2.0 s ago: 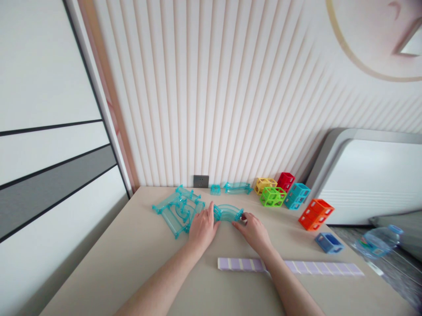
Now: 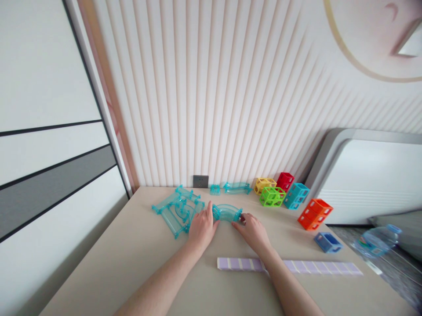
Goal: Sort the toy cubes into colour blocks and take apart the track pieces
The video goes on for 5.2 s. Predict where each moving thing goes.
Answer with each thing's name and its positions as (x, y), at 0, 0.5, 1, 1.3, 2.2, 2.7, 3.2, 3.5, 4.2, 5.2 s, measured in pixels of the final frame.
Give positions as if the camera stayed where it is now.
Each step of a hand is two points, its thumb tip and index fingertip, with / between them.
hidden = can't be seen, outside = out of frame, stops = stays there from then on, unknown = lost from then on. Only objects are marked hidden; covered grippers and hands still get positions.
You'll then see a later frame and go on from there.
curved teal track piece: (228, 212) (227, 211) (237, 206) (243, 202) (241, 197) stops
straight teal track piece: (194, 212) (194, 212) (194, 212) (194, 212) (194, 212) (194, 212) (196, 214) (198, 215) (202, 216) (203, 215)
left hand: (214, 219)/(213, 200) (215, 216)/(213, 198) (215, 216)/(213, 199) (215, 216)/(214, 199) (217, 216)/(217, 205) (196, 220)/(197, 221) (191, 224)/(196, 215) (187, 224)/(198, 214) (185, 223)/(196, 210) (186, 220)/(188, 222)
right hand: (235, 222)/(239, 223) (235, 221)/(239, 222) (245, 215)/(249, 216) (250, 209)/(254, 212) (249, 207)/(251, 209) (201, 234)/(196, 223) (199, 233)/(195, 228) (207, 231)/(201, 226) (205, 231)/(208, 225) (208, 225)/(210, 225)

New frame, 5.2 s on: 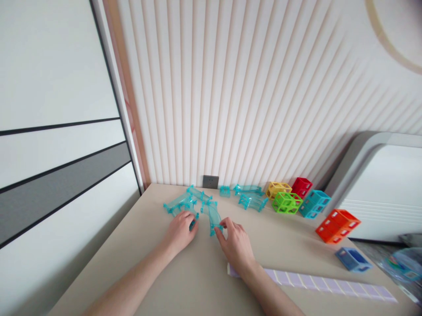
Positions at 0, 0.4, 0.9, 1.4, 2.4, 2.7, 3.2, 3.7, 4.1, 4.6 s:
curved teal track piece: hidden hidden hidden (201, 208) (202, 207) (214, 207) (216, 208) (220, 200) stops
curved teal track piece: hidden hidden hidden (191, 210) (194, 211) (201, 219) (211, 230) (212, 227) (205, 216) (204, 212)
left hand: (195, 220)/(197, 222) (195, 220)/(194, 225) (196, 224)/(193, 226) (194, 225)/(196, 223) (182, 205)/(185, 199) (191, 209)/(192, 204) (203, 221)/(199, 205) (201, 218)/(196, 202) (193, 212)/(191, 202) (193, 211)/(194, 203)
right hand: (218, 228)/(220, 227) (219, 225)/(221, 226) (219, 224)/(222, 224) (220, 222)/(222, 223) (219, 225)/(219, 222) (221, 223)/(222, 221) (221, 223)/(222, 222) (225, 220)/(227, 219) stops

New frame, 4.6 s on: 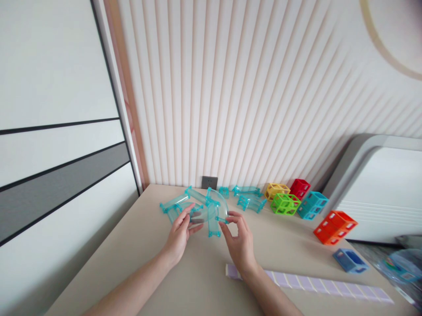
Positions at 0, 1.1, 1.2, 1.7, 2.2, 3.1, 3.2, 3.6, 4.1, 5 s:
curved teal track piece: (219, 201) (213, 208) (213, 208) (216, 211) (215, 212) (213, 212) (213, 213) (215, 214) (220, 215) (210, 221)
curved teal track piece: (203, 213) (207, 210) (207, 210) (213, 213) (213, 214) (212, 214) (211, 215) (213, 215) (220, 216) (209, 223)
left hand: (191, 212)/(193, 204) (198, 217)/(196, 216) (199, 219)/(197, 217) (206, 227)/(204, 223) (207, 228)/(205, 222) (205, 225)/(203, 222) (206, 226)/(203, 223) (208, 229)/(208, 227) (210, 236)/(216, 222) (204, 226)/(201, 209)
right hand: (223, 222)/(226, 222) (215, 228)/(218, 229) (215, 229)/(218, 230) (212, 232)/(214, 235) (212, 233)/(213, 240) (211, 235)/(212, 235) (212, 232)/(213, 234) (212, 231)/(214, 225) (216, 228)/(217, 223) (216, 239)/(210, 233)

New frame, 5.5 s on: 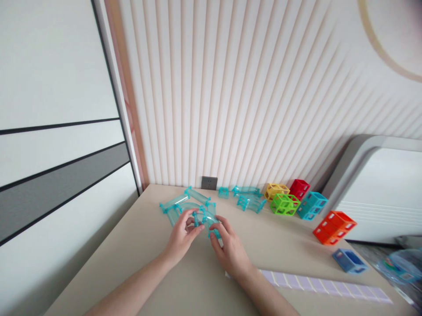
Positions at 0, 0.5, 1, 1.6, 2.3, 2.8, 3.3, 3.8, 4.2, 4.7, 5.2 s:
curved teal track piece: (209, 219) (209, 219) (209, 221) (210, 221) (209, 215) (210, 214) (209, 213) (186, 194) (182, 192) stops
curved teal track piece: (208, 221) (208, 221) (208, 223) (209, 223) (208, 216) (209, 216) (208, 215) (186, 196) (182, 194) stops
left hand: (202, 225)/(198, 212) (204, 226)/(198, 215) (206, 227)/(199, 216) (204, 227)/(198, 214) (200, 220)/(192, 211) (200, 222)/(194, 212) (198, 220)/(193, 211) (180, 203)/(173, 199) (176, 200)/(170, 197) stops
right hand: (214, 234)/(209, 231) (218, 231)/(211, 231) (217, 233)/(210, 232) (216, 234)/(210, 226) (216, 227)/(225, 209) (218, 225)/(229, 206) (218, 224)/(230, 204) (218, 225)/(217, 212) (199, 215)/(197, 204) (195, 212)/(194, 208) (203, 204)/(200, 203)

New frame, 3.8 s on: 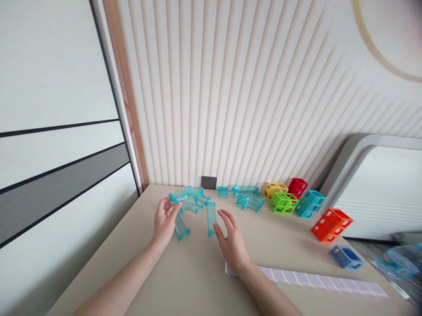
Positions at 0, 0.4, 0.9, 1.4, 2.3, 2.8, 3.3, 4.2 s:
curved teal track piece: (187, 194) (182, 192) (185, 194) (183, 193) (184, 194) (208, 212) (212, 217) (213, 215)
curved teal track piece: (187, 196) (182, 194) (185, 196) (183, 195) (184, 196) (208, 214) (212, 219) (213, 217)
curved teal track piece: (190, 207) (190, 207) (188, 207) (194, 206) (205, 200) (240, 200) (219, 211) (214, 211)
left hand: (180, 203)/(174, 199) (176, 200)/(170, 197) (179, 202)/(174, 199) (176, 201)/(172, 199) (178, 202)/(173, 200) (198, 220)/(191, 209) (203, 225)/(198, 213) (202, 223)/(197, 213)
right hand: (218, 224)/(217, 211) (199, 214)/(197, 203) (195, 212)/(194, 208) (203, 204)/(200, 202) (216, 199)/(214, 199) (248, 207)/(247, 206) (229, 222)/(229, 218) (223, 225)/(228, 211)

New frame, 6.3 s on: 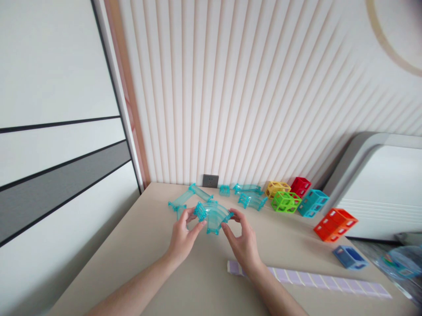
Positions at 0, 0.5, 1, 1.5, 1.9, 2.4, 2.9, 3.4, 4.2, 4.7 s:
curved teal track piece: (214, 213) (213, 212) (213, 211) (218, 209) (242, 211) (255, 208) (254, 211) (253, 214) stops
curved teal track piece: (214, 215) (213, 213) (213, 213) (218, 211) (242, 212) (255, 210) (254, 212) stops
curved teal track piece: (215, 209) (213, 207) (213, 207) (218, 205) (242, 207) (255, 205) (254, 208) (253, 211) stops
left hand: (203, 220)/(198, 210) (202, 218)/(196, 209) (203, 219)/(197, 210) (209, 217)/(202, 209) (234, 217)/(226, 209) (249, 215)/(241, 209) (246, 217)/(240, 209) (245, 219)/(240, 211) (243, 219)/(240, 214) (244, 219)/(240, 215)
right hand: (225, 223)/(230, 210) (223, 224)/(230, 209) (223, 223)/(226, 218) (228, 221)/(231, 215) (252, 222)/(254, 218) (266, 218)/(265, 218) (265, 219)/(265, 223) (264, 222)/(266, 225) (263, 223)/(265, 223) (264, 223)/(266, 222)

